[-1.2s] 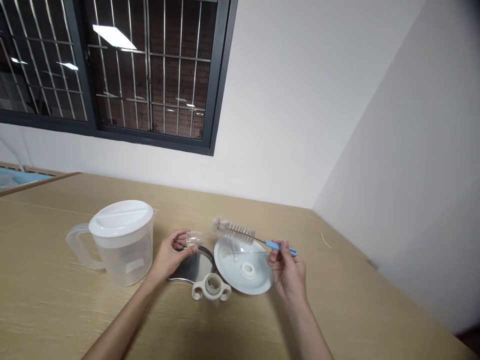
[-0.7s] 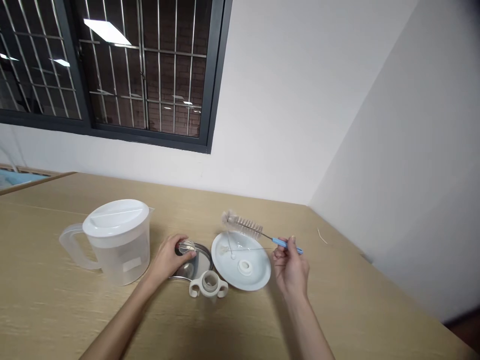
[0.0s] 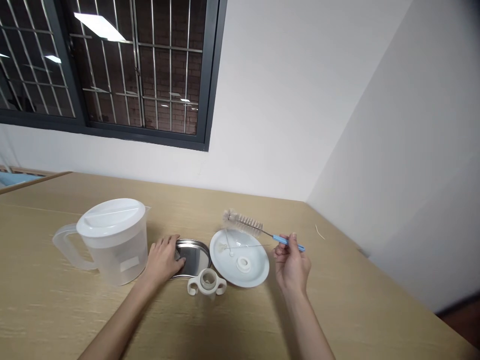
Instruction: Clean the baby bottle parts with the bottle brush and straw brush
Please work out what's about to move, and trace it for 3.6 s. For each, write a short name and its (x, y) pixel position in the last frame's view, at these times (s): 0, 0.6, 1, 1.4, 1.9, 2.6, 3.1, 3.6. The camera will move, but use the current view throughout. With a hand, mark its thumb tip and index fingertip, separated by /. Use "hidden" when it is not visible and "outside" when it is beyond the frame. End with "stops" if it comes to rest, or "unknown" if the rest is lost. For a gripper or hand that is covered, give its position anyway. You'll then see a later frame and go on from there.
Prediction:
bottle brush with blue handle: (263, 231) (282, 231) (288, 232) (293, 234) (294, 233) (248, 236) (237, 239) (237, 239)
white bottle collar ring: (244, 263) (244, 263) (244, 263) (244, 263) (248, 261) (188, 239) (192, 247) (189, 242)
left hand: (181, 253)/(180, 238) (184, 238)/(184, 248) (215, 240)/(213, 243) (246, 273)/(246, 258) (247, 272)/(248, 259) (190, 245)/(188, 234) (190, 254)/(191, 243) (189, 250)/(188, 239)
right hand: (293, 233)/(283, 236) (314, 238)/(300, 242) (323, 244)/(306, 247) (330, 246)/(311, 247) (330, 245)/(311, 246) (278, 235)/(270, 236) (263, 238)/(257, 239) (263, 238)/(257, 239)

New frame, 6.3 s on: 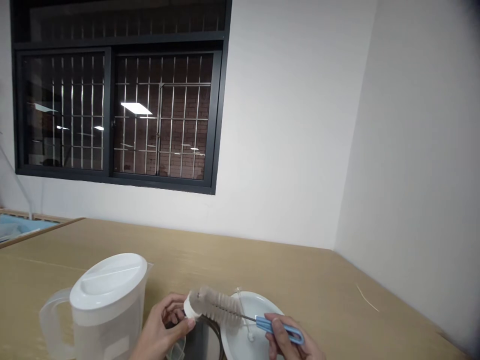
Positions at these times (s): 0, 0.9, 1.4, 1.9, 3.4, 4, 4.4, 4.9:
white bottle collar ring: (191, 306) (189, 299) (182, 294) (181, 297) (190, 308) stops
left hand: (194, 317)/(193, 303) (183, 298)/(192, 306) (179, 300)/(177, 295) (180, 302)/(179, 289) (192, 322)/(193, 296) (191, 320)/(193, 296) (192, 321)/(192, 296) (193, 323)/(190, 296)

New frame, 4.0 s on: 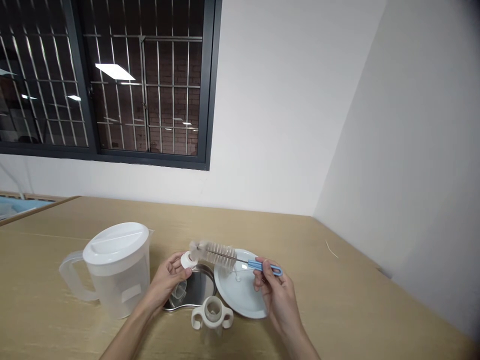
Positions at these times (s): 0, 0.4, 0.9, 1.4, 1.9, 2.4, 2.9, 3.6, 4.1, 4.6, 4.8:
left hand: (190, 268)/(191, 253) (191, 269)/(190, 253) (192, 271)/(188, 254) (193, 272)/(189, 256) (193, 270)/(189, 255) (185, 261)/(185, 249) (185, 259)/(189, 254) (189, 270)/(192, 254) (188, 269)/(185, 252) (193, 274)/(188, 257) (193, 276)/(190, 259)

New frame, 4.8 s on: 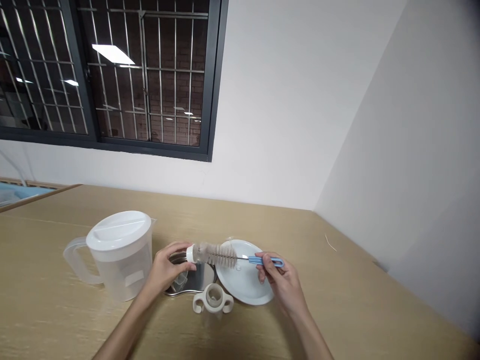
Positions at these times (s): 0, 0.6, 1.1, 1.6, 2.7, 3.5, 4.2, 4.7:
bottle brush with blue handle: (237, 258) (236, 257) (234, 257) (236, 257) (235, 255) (237, 255) (237, 254) (246, 249)
left hand: (195, 264)/(193, 247) (193, 263)/(190, 246) (193, 258)/(186, 239) (194, 263)/(187, 241) (189, 254)/(181, 237) (192, 257)/(183, 239) (192, 259)/(185, 240) (193, 259)/(187, 241)

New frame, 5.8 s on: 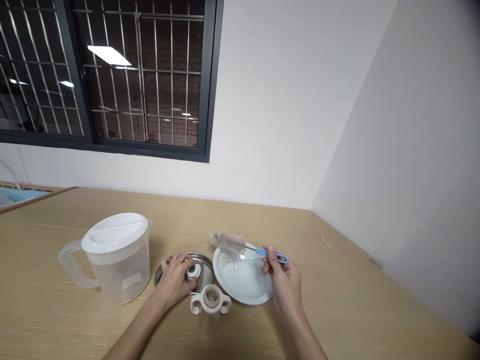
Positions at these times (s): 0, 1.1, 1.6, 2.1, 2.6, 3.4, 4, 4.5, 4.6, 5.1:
bottle brush with blue handle: (247, 248) (256, 245) (258, 247) (269, 257) (272, 264) (267, 268) (266, 267) (266, 267) (266, 267) (270, 266)
left hand: (193, 277)/(199, 267) (183, 251)/(181, 254) (185, 255)/(185, 256) (185, 255)/(187, 255) (184, 254)/(186, 259) (186, 257)/(186, 264) (187, 258)/(187, 265) (188, 259)/(185, 270) stops
right hand: (269, 249)/(265, 249) (279, 248)/(274, 248) (284, 248)/(277, 249) (298, 247)/(290, 254) (300, 249)/(293, 257) (287, 251)/(284, 259) unknown

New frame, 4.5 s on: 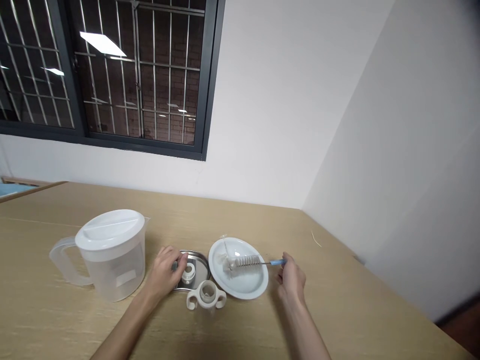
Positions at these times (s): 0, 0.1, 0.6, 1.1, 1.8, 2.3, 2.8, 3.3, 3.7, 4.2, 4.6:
bottle brush with blue handle: (259, 263) (259, 263) (264, 262) (278, 248) (279, 248) (279, 248) (279, 248) (280, 248) (280, 248) (280, 247) (275, 243)
clear silicone nipple: (221, 259) (221, 259) (221, 259) (221, 259) (221, 259) (222, 253) (223, 254) (223, 254) (223, 254) (223, 254) (208, 236)
left hand: (184, 255)/(182, 266) (185, 255)/(182, 266) (185, 255)/(182, 266) (186, 256)/(184, 263) (218, 254)/(215, 250) (221, 260)/(225, 254) (222, 262)/(227, 252) (223, 261)/(230, 253) (221, 263)/(231, 253) (224, 266)/(232, 247) (217, 244)/(212, 226)
right hand: (282, 251)/(287, 262) (283, 252)/(284, 259) (293, 254)/(288, 257) (305, 259)/(298, 258) (310, 261)/(304, 258) (312, 260)/(304, 258) (314, 260)/(304, 258) (314, 260)/(305, 258) (315, 260)/(305, 258) (315, 260)/(306, 258) (312, 252)/(300, 253)

